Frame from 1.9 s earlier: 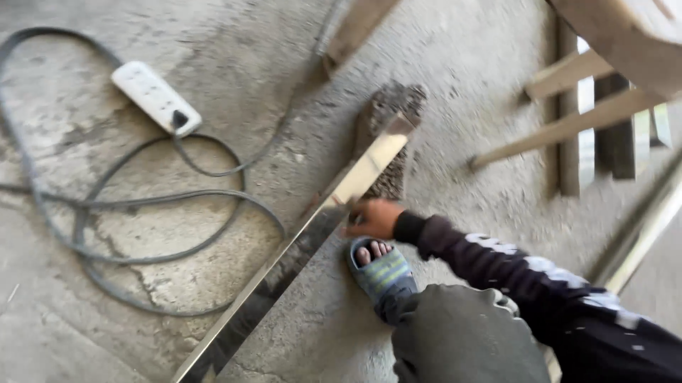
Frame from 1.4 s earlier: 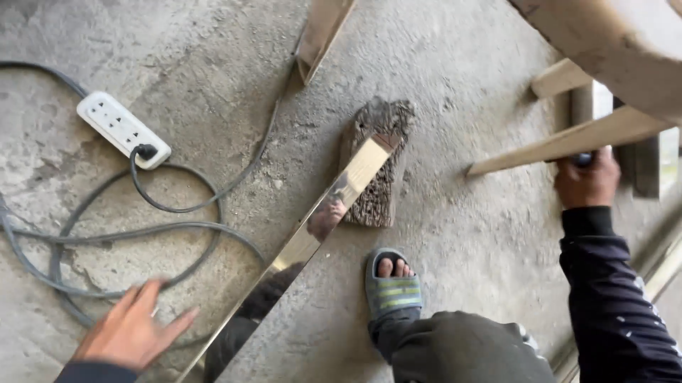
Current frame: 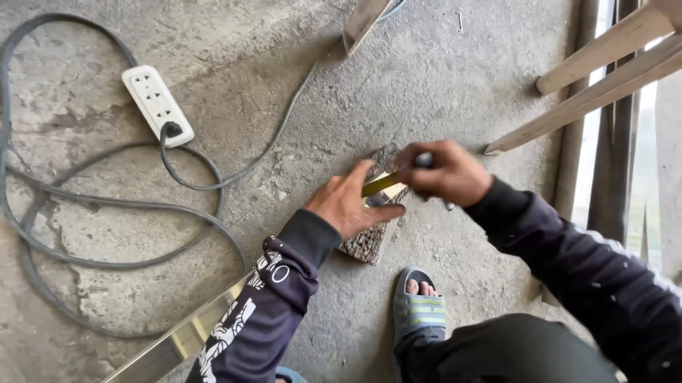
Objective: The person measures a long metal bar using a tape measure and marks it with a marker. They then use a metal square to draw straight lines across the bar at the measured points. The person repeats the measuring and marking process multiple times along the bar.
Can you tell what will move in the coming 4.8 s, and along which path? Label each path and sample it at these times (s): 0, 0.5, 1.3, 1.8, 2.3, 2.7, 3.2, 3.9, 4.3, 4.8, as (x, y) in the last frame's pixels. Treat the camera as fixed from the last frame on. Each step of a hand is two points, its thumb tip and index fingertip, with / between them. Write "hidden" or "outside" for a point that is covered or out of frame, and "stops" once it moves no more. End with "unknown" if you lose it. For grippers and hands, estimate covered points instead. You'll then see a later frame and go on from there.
tape measure with yellow blade: (362, 191) (349, 210) (330, 246) (335, 237) (350, 239) (354, 228) (372, 212) (380, 211) stops
white marker: (435, 179) (466, 187) (418, 190) (457, 188) (458, 188) (423, 166) (420, 177) (425, 176) stops
small bluish marker cap: hidden hidden hidden (465, 153) (452, 156) (425, 146) (417, 155) (420, 156) (417, 157) (417, 151)
left hand: (406, 213)/(371, 165) (360, 203)/(354, 201) (342, 239)/(336, 245) (343, 233)/(338, 238) (358, 238)/(352, 241) (364, 228)/(355, 232) (378, 210)/(372, 221) (389, 206)/(371, 205) (390, 203)/(377, 220) (387, 202)/(375, 213)
right hand: (401, 181)/(404, 177) (433, 175)/(432, 172) (406, 205)/(406, 196) (452, 171)/(439, 170) (438, 180)/(429, 178) (404, 185)/(407, 177) (408, 183)/(407, 176) (409, 186)/(411, 179) (408, 186)/(412, 178) (409, 181)/(408, 171)

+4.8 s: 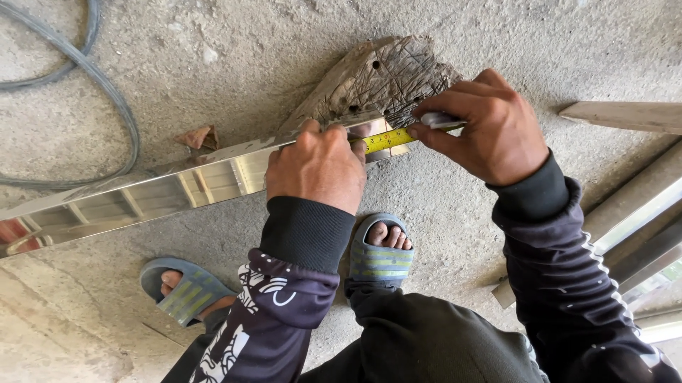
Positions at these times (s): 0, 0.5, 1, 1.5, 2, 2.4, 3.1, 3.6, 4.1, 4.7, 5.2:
tape measure with yellow blade: (346, 149) (354, 148) (359, 149) (359, 149) (360, 149) stops
white marker: (448, 121) (511, 117) (455, 171) (451, 175) (464, 210) (579, 160) (478, 182) (481, 179) (462, 180) stops
small bluish marker cap: (432, 119) (509, 101) (445, 157) (436, 162) (430, 148) stops
left hand: (362, 147)/(338, 153) (364, 142)/(344, 155) (370, 143)/(348, 155) (372, 143)/(350, 157) (371, 140)/(349, 156) (371, 138)/(352, 157) (361, 137)/(351, 157) (363, 136)/(352, 156) (361, 136)/(351, 159) (360, 135)/(351, 156) (363, 135)/(352, 153)
right hand: (413, 127)/(421, 110) (515, 114)/(501, 97) (447, 168)/(442, 156) (441, 172)/(440, 160) (455, 182)/(456, 178) (523, 196)/(525, 163) (436, 169)/(441, 146) (440, 158)/(446, 142) (422, 157)/(430, 139) (423, 161)/(425, 146) (423, 162)/(423, 151)

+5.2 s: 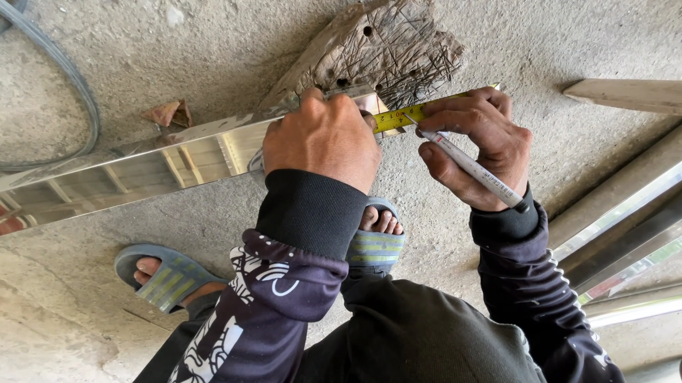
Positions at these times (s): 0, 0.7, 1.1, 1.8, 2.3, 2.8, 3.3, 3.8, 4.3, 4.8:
tape measure with yellow blade: (358, 127) (358, 126) (357, 127) (358, 125) (357, 126) (357, 126) (357, 127) (357, 128) (360, 140) (361, 142)
white marker: (470, 166) (468, 164) (468, 164) (505, 155) (485, 156) (474, 164) (481, 154) (482, 156) (490, 164) (492, 168)
left hand: (356, 113)/(344, 133) (357, 114)/(343, 133) (359, 114)/(344, 133) (348, 118)/(341, 136) (348, 117)/(340, 136) (353, 117)/(341, 131) (356, 116)/(340, 127) (354, 117)/(340, 131) (364, 129)/(344, 136) (365, 132)/(345, 145)
right hand: (423, 145)/(423, 132) (422, 144)/(422, 131) (420, 145)/(420, 133) (453, 120)/(475, 109) (426, 135)/(439, 135) (417, 145)/(433, 147) (424, 133)/(441, 128) (426, 132)/(441, 130) (429, 140)/(445, 139) (431, 143)/(446, 146)

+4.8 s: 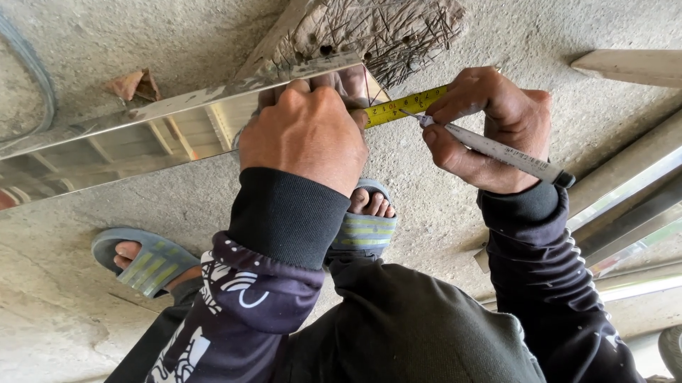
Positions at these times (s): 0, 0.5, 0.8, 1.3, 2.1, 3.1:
white marker: (493, 150) (487, 151) (477, 142) (472, 137) stops
right hand: (426, 121)/(443, 125) (423, 124)/(441, 120) (412, 119)/(430, 117) (410, 115)/(428, 112) stops

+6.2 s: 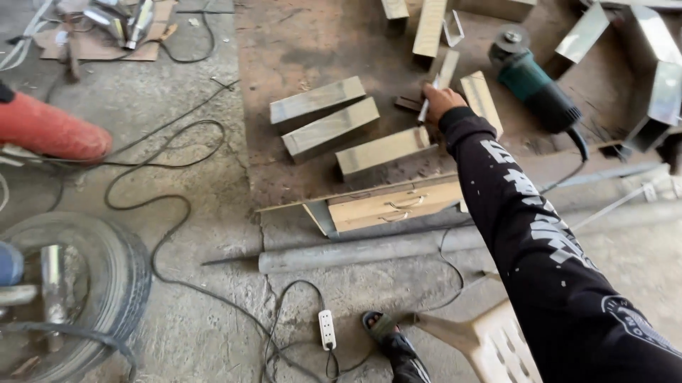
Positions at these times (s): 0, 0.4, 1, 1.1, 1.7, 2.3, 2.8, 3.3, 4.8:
white marker: (425, 107) (487, 138) outside outside outside outside outside outside outside
metal try square: (439, 85) (456, 101) outside outside outside outside stops
right hand: (430, 105)/(430, 98) (444, 145)/(463, 132) outside outside outside outside outside outside outside

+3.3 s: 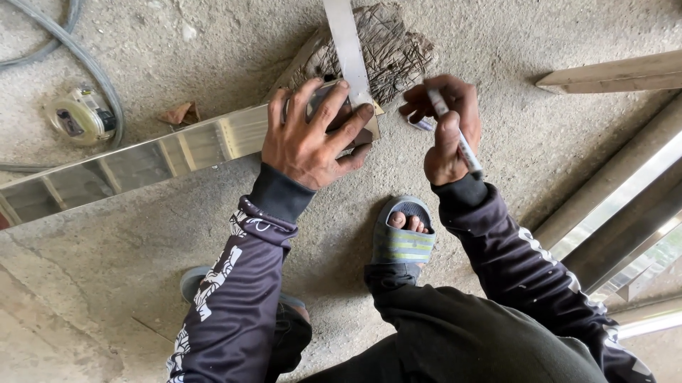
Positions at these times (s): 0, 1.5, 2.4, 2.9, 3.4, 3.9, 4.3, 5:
long shiny metal bar: (186, 150) (186, 150) (183, 157) (214, 165) stops
white marker: (453, 130) (427, 150) (409, 146) (432, 158) (413, 164) (413, 164) (412, 163) (472, 142)
metal try square: (351, 59) (355, 69) (292, 95) (330, 96) (335, 101) (332, 104) (334, 103) (338, 109)
left hand: (372, 146)/(363, 104) (376, 148)/(365, 104) (326, 170)/(323, 148) (349, 170)/(365, 145) (365, 174)/(345, 130) (368, 145)/(329, 108) stops
right hand: (446, 118)/(425, 89) (395, 132)/(400, 134) (383, 127)/(382, 115) (402, 142)/(389, 141) (375, 157)/(376, 168) (379, 160)/(379, 165) (379, 159)/(378, 166) (455, 122)/(421, 112)

